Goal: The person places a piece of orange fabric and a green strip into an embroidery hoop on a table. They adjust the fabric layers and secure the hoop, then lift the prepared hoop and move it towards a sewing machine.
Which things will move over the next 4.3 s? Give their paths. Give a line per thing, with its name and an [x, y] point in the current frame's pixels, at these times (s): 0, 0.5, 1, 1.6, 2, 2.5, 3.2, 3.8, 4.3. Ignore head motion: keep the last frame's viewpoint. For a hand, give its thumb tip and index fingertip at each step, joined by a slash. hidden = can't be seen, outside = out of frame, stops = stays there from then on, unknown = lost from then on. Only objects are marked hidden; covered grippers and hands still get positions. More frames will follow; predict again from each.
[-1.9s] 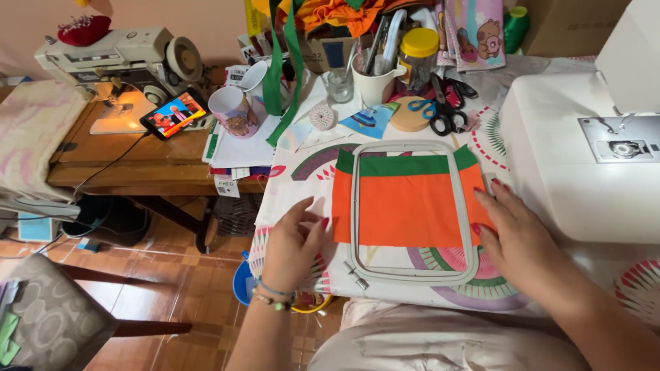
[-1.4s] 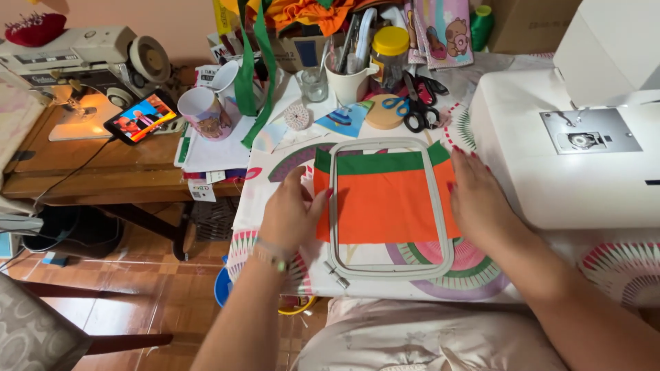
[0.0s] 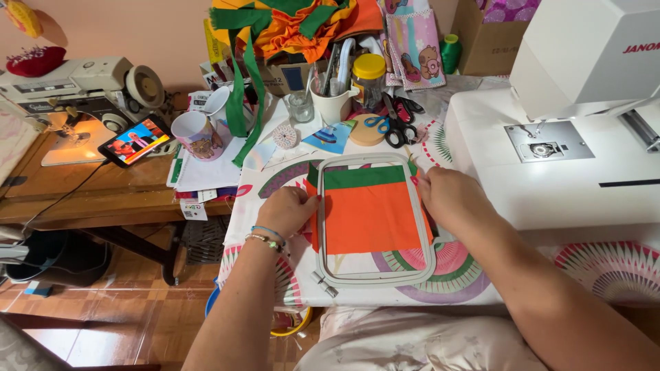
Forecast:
grey embroidery hoop: [372, 220] [374, 219] [372, 218] [371, 219] [372, 223] [374, 220] [373, 220] [376, 219] [387, 220]
left hand: [316, 203]/[311, 210] [329, 202]/[322, 209] [328, 183]/[313, 186] [320, 179]/[313, 185] [319, 188]/[320, 166] [323, 192]/[321, 169] [324, 194]/[321, 171] [381, 262]/[384, 229] [377, 233]/[388, 200]
right hand: [418, 183]/[428, 186] [407, 189]/[412, 197] [397, 172]/[414, 174] [410, 163]/[412, 163] [389, 191]/[393, 166] [389, 187]/[394, 163] [390, 185]/[393, 162] [377, 249]/[360, 220] [374, 263]/[368, 211]

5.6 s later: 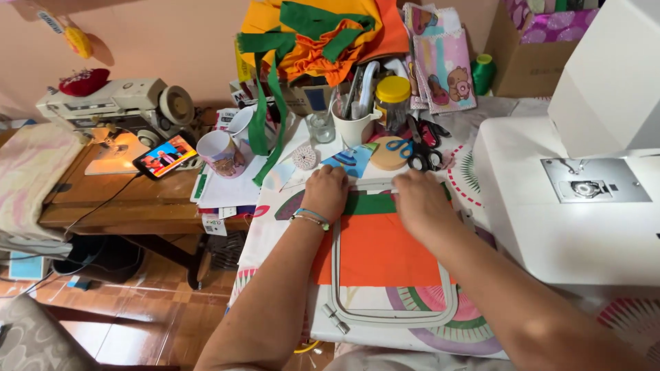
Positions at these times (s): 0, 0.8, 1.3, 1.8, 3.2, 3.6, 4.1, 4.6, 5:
grey embroidery hoop: [391, 249] [394, 249] [387, 251] [391, 253] [394, 255] [387, 257] [379, 257] stops
left hand: [348, 185]/[341, 180] [344, 182]/[333, 186] [339, 180]/[336, 188] [345, 182]/[341, 189] [342, 185]/[333, 183] [331, 188]/[325, 185] [326, 191]/[321, 188] stops
right hand: [397, 198]/[396, 187] [427, 185]/[428, 174] [424, 176]/[428, 181] [422, 177]/[429, 184] [433, 175]/[438, 171] [449, 141]/[453, 136] [450, 138]/[449, 120] [433, 133]/[442, 112] [412, 131]/[424, 117]

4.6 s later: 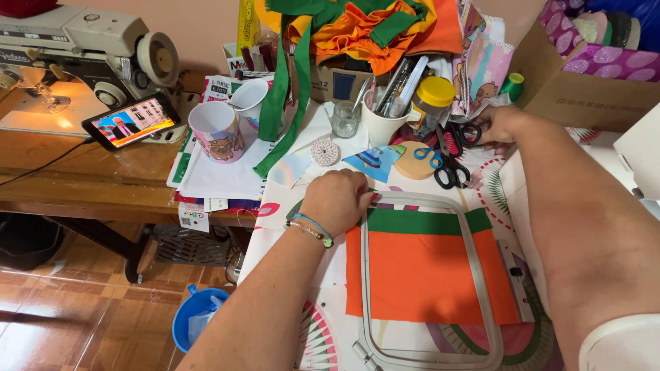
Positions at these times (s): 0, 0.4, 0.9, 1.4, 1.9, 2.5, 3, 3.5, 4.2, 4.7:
grey embroidery hoop: [425, 275] [427, 276] [434, 282] [441, 292] [436, 288] [430, 290] [437, 295] [442, 296] [450, 299] [456, 300]
small grey hoop clip: hidden hidden hidden [481, 296] [474, 369] outside [446, 362] outside [459, 343] [456, 340]
left hand: [370, 197]/[359, 195] [370, 197]/[359, 195] [358, 186]/[353, 185] [386, 299]/[376, 271] [380, 292]/[366, 273] [379, 291]/[365, 271] [384, 295]/[369, 275] [386, 297]/[369, 277] [386, 295]/[370, 269] [384, 296]/[368, 259]
right hand: [471, 145]/[476, 124] [453, 140]/[463, 127] [497, 128]/[498, 119] [426, 240]/[413, 226] [407, 265]/[393, 258] [385, 266]/[370, 256] [379, 255]/[358, 258] [388, 269]/[365, 263] [392, 261]/[365, 261] [444, 254]/[435, 241]

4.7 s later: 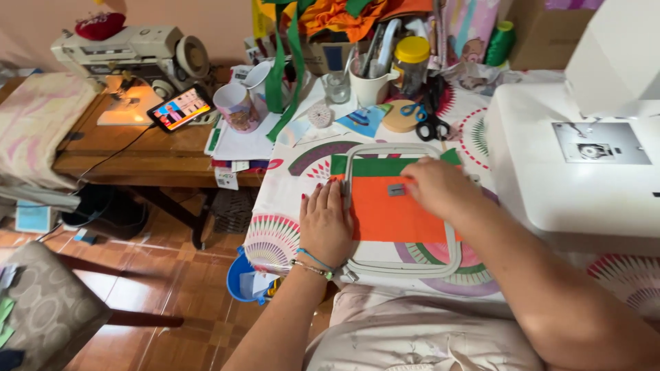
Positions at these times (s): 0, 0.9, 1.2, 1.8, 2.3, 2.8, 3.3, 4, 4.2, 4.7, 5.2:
grey embroidery hoop: [399, 209] [390, 215] [392, 213] [392, 213] [388, 212] [392, 214] [391, 213] [391, 214] [388, 215] [390, 231] [392, 242]
orange fabric with green strip: [398, 200] [388, 205] [387, 204] [387, 204] [384, 203] [387, 205] [387, 205] [388, 206] [386, 207] [389, 220] [393, 232]
small grey hoop clip: [346, 190] [346, 190] [346, 190] [346, 190] hidden hidden hidden hidden hidden [346, 215] [349, 236]
small grey hoop clip: [396, 190] [386, 197] [385, 198] [424, 178] [444, 180] [437, 175] [431, 175] [432, 179] [432, 180] [439, 204] [441, 215]
left hand: [348, 212]/[335, 184] [376, 208]/[369, 195] [352, 200]/[349, 194] [138, 248]/[142, 254] [408, 194]/[429, 184] [416, 179]/[437, 170] [410, 178]/[438, 163] [411, 173]/[439, 154] [400, 167]/[411, 151] [328, 287]/[323, 307] [343, 292]/[339, 312]
right hand: [408, 184]/[402, 175] [393, 193]/[387, 185] [392, 198]/[387, 190] [429, 184]/[430, 179] [451, 182]/[451, 175] [438, 175]/[442, 173] [433, 177]/[437, 174] [437, 189]/[436, 172] [459, 208]/[463, 178] [480, 258]/[464, 231] [474, 315]/[466, 338]

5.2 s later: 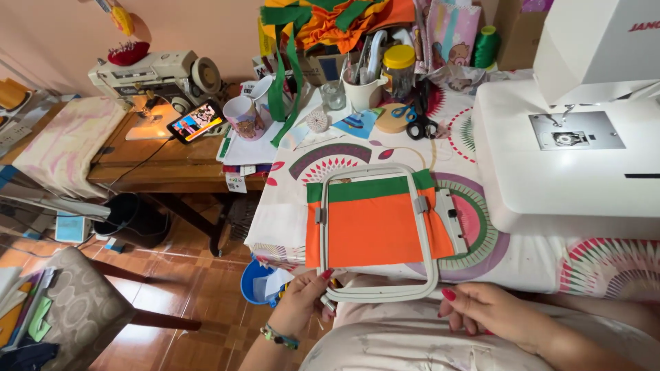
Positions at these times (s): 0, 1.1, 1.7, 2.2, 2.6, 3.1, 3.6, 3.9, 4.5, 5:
grey embroidery hoop: [375, 231] [399, 228] [396, 228] [397, 228] [397, 230] [396, 228] [396, 230] [396, 229] [397, 229] [388, 230]
orange fabric with green strip: [375, 221] [402, 223] [398, 220] [399, 221] [397, 224] [396, 223] [396, 223] [396, 223] [397, 223] [390, 221]
small grey hoop clip: [321, 215] [338, 223] hidden hidden hidden hidden hidden hidden hidden [330, 226]
small grey hoop clip: [420, 204] [466, 222] [455, 213] [454, 212] [451, 213] [450, 212] [449, 212] [448, 212] [449, 211] [443, 210]
left hand: [328, 276]/[325, 294] [348, 283]/[341, 297] [351, 215]/[347, 205] [409, 154]/[420, 150] [408, 151]/[410, 147] [414, 156]/[423, 162] [427, 157]/[425, 159] [422, 152]/[421, 158] [426, 153]/[429, 158] [307, 167]/[310, 164]
right hand: [448, 294]/[443, 317] [445, 295]/[458, 316] [447, 292]/[455, 314] [449, 293]/[456, 314] [447, 292]/[454, 312] [446, 291]/[453, 311] [448, 292]/[454, 310] [447, 291]/[454, 309] [445, 290]/[455, 310] [445, 290]/[451, 304]

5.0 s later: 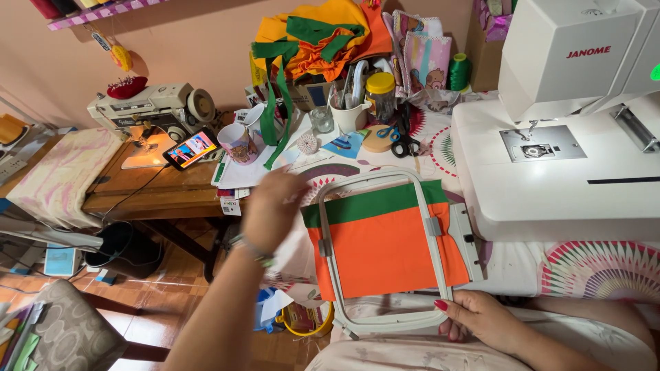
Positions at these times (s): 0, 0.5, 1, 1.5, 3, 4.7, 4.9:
grey embroidery hoop: [382, 248] [381, 249] [378, 250] [376, 247] [529, 208] [524, 246] [528, 239]
orange fabric with green strip: [383, 240] [382, 240] [380, 242] [379, 240] [531, 196] [524, 236] [528, 230]
small grey hoop clip: [325, 247] [324, 249] [321, 253] [321, 249] [454, 179] [444, 236] [452, 215]
small grey hoop clip: [432, 227] [435, 229] [433, 232] [433, 234] [602, 177] [598, 216] [606, 207]
left hand: [300, 190]/[303, 188] [196, 294]/[194, 280] [314, 211]/[297, 221] [305, 203]/[297, 218] [469, 136]/[449, 144] [548, 146]/[508, 151] [529, 143]/[499, 141]
right hand: [440, 305]/[446, 320] [440, 304]/[438, 315] [444, 308]/[443, 316] [439, 308]/[439, 317] [614, 261]/[599, 282] [634, 306]/[632, 330] [633, 297]/[626, 324]

